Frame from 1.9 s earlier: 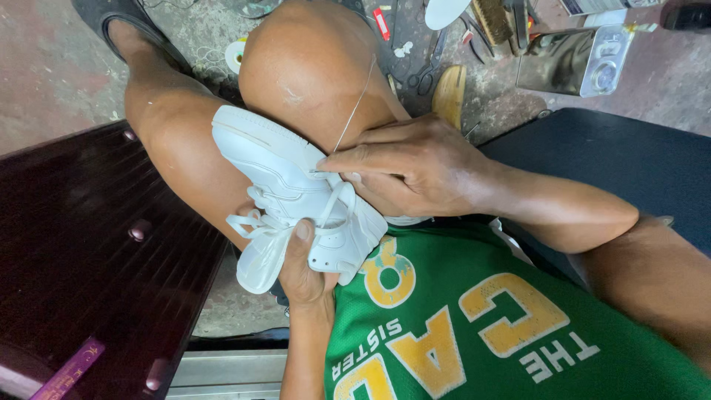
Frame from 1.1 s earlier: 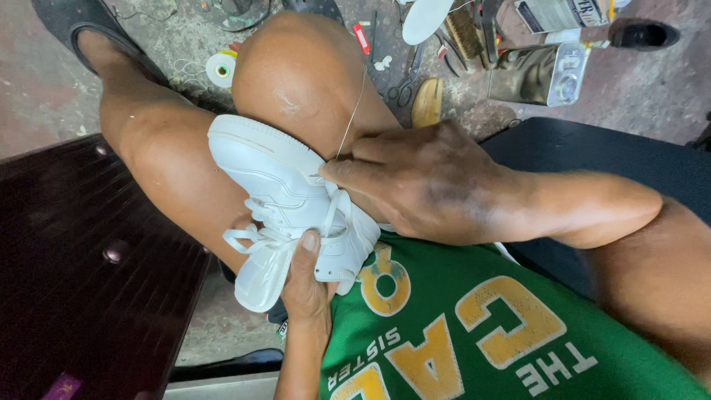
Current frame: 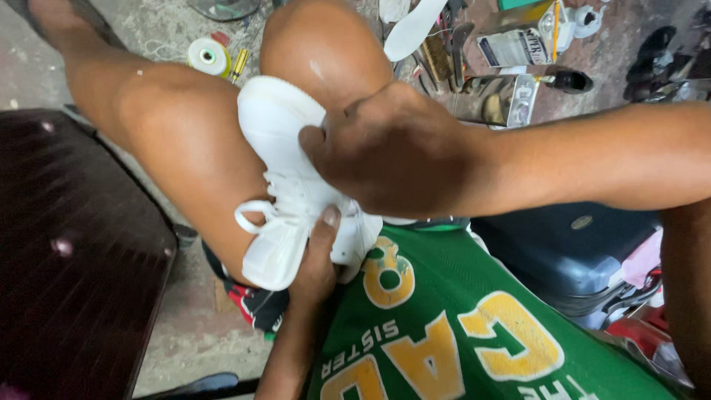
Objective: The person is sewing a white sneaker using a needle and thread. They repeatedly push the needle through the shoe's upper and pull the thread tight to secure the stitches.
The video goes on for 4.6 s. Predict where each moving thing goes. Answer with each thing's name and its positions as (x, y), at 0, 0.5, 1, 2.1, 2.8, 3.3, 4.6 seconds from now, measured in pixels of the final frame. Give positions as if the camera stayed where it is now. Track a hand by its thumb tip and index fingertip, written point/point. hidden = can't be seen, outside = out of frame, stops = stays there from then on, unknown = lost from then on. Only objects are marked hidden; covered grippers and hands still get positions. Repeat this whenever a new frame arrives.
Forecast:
white sneaker: (302, 189) (316, 196) (318, 185) (301, 195) (293, 192) (300, 190) (312, 190)
brass-handled stitching awl: hidden (387, 147) (414, 136) (390, 152) (371, 151) (358, 151) hidden
white sewing thread: hidden (244, 297) (270, 291) hidden hidden hidden (388, 110)
left hand: (331, 216)/(331, 191) (220, 327)/(235, 320) (284, 281)/(273, 279) (318, 215)/(310, 188) (299, 207)/(295, 181) (298, 188)/(294, 156) (327, 267)/(333, 252)
right hand: (339, 168)/(333, 148) (381, 158)/(381, 143) (390, 157)/(388, 141) (397, 171)/(412, 138) (381, 149)/(386, 149) (366, 165)/(368, 145) (419, 82)/(456, 52)

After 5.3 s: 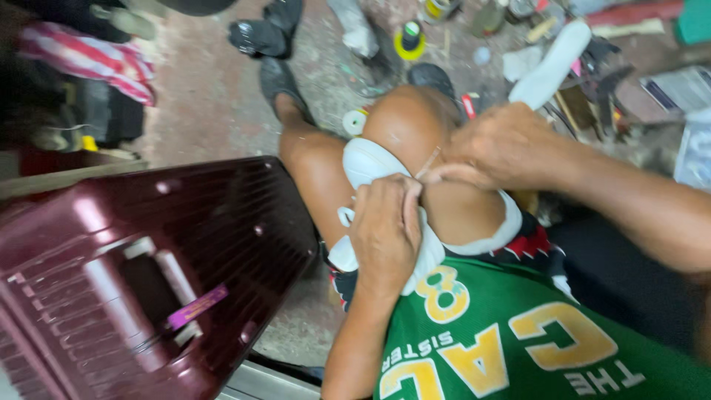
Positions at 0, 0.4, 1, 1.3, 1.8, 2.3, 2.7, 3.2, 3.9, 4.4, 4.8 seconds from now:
brass-handled stitching awl: hidden (451, 167) (471, 160) (449, 176) (475, 177) (420, 196) (433, 194) (447, 191) (452, 171) (418, 181) (420, 177)
white sewing thread: (427, 164) (413, 177) (423, 153) (428, 172) (427, 193) (410, 194) (417, 143) (421, 145) (425, 179) (421, 147) (332, 292)
left hand: (415, 187)/(410, 182) (392, 192)/(388, 174) (415, 200)/(394, 163) (386, 197)/(371, 173) (419, 201)/(399, 162) (424, 202)/(387, 152) (425, 199)/(383, 151) (425, 201)/(383, 152) (329, 270)/(303, 244) (358, 268)/(355, 279) (326, 313)/(327, 331)
right hand: (439, 181)/(453, 160) (431, 179)/(432, 167) (437, 177)/(443, 171) (425, 199)/(411, 149) (439, 196)/(437, 187) (415, 187)/(416, 176) (474, 91)/(472, 97) (452, 186)/(435, 159) (446, 184)/(419, 154) (396, 217)/(388, 158) (392, 210)/(384, 157)

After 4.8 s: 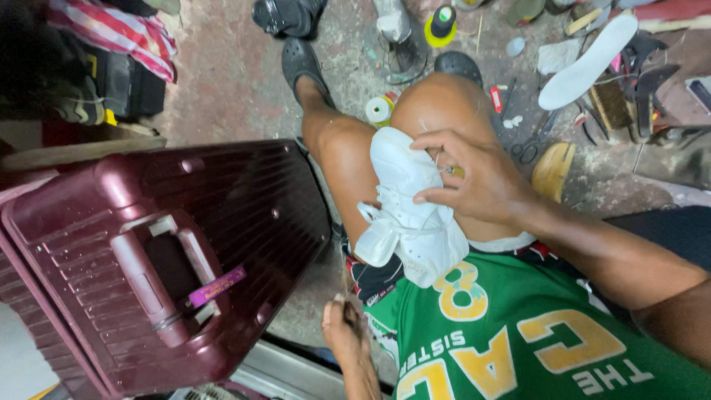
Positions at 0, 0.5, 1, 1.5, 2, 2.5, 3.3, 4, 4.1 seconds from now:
brass-handled stitching awl: (451, 170) (448, 173) (446, 175) (485, 183) (454, 185) (449, 184) (418, 188) (434, 184) (434, 186)
white sewing thread: (344, 278) (427, 135) (460, 128) (460, 135) (457, 131) hidden hidden hidden hidden
left hand: (337, 298)/(337, 315) (395, 271)/(386, 254) (413, 239)/(408, 225) (407, 238)/(407, 227) (400, 238)/(396, 221) (419, 241)/(415, 222) (402, 249)/(404, 231) (414, 241)/(414, 200) (414, 241)/(412, 200)
right hand: (418, 202)/(414, 147) (418, 205)/(416, 144) (419, 208)/(415, 150) (469, 220)/(446, 140) (444, 198)/(453, 188) (420, 192)/(426, 198) (393, 186)/(409, 187) (406, 185)/(420, 189) (404, 187)/(420, 191)

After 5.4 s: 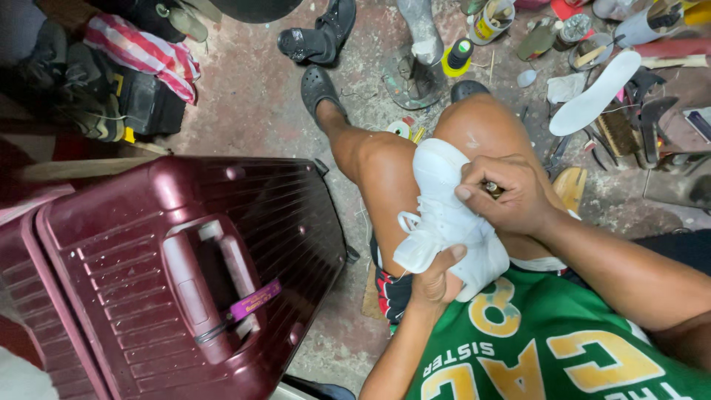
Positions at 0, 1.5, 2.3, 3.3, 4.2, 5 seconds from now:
brass-handled stitching awl: (490, 187) (501, 183) (506, 170) hidden (509, 172) (525, 171)
white sewing thread: hidden (537, 152) (537, 143) hidden (394, 268) (413, 289)
left hand: (461, 253)/(456, 209) (452, 250)/(457, 217) (468, 258)/(466, 235) (475, 262)/(478, 250) (382, 271)/(365, 260) (393, 322)/(396, 314)
right hand: (456, 191)/(472, 195) (523, 193)/(509, 178) (529, 206)/(511, 175) (498, 194)/(504, 186) (493, 182)/(490, 175) (506, 183)/(493, 176)

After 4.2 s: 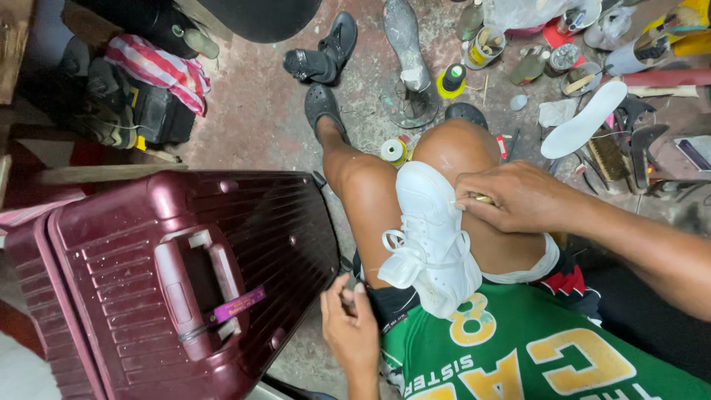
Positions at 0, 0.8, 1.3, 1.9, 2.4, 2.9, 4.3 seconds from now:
brass-handled stitching awl: (480, 199) (493, 199) (467, 197) (472, 194) (469, 196) (461, 200) hidden
white sewing thread: (372, 287) (383, 309) hidden hidden hidden hidden hidden
left hand: (360, 289)/(344, 277) (361, 340)/(365, 333) (426, 267)/(433, 264) (438, 247)/(437, 222) (436, 246)/(435, 220) stops
right hand: (464, 208)/(462, 201) (474, 210)/(464, 203) (474, 204)/(460, 195) (484, 202)/(468, 196) (481, 202)/(469, 195) (472, 205)/(466, 198) (459, 214)/(494, 191)

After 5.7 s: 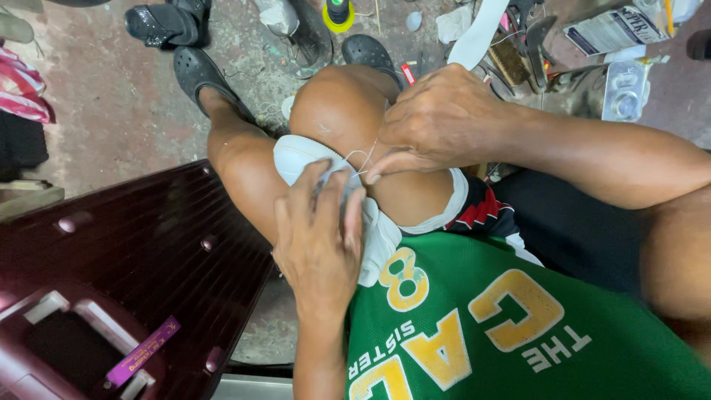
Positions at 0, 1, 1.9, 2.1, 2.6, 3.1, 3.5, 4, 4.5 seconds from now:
white sneaker: (336, 206) (333, 209) (315, 217) (318, 219) (319, 220) (319, 219) (333, 214) (337, 205) (336, 205)
brass-handled stitching awl: (369, 171) (355, 189) (379, 156) (373, 179) (364, 189) (365, 192) (406, 157) (371, 164) (368, 168)
white sewing thread: (358, 161) (344, 190) (286, 132) (290, 134) (290, 136) (293, 136) (370, 166) (319, 128) (319, 131)
left hand: (355, 197)/(339, 179) (367, 201)/(327, 142) (354, 198)/(293, 146) (353, 197)/(291, 148) (354, 197)/(294, 150) (352, 202)/(304, 154) (287, 283)/(246, 250) (311, 290)/(318, 315) (333, 290)/(323, 281)
right hand: (378, 181)/(399, 141) (355, 199)/(351, 182) (389, 149)/(368, 128) (380, 175)/(356, 152) (366, 190)/(336, 167) (366, 191)/(337, 169) (384, 184)/(363, 143) (347, 202)/(331, 149) (352, 201)/(328, 137)

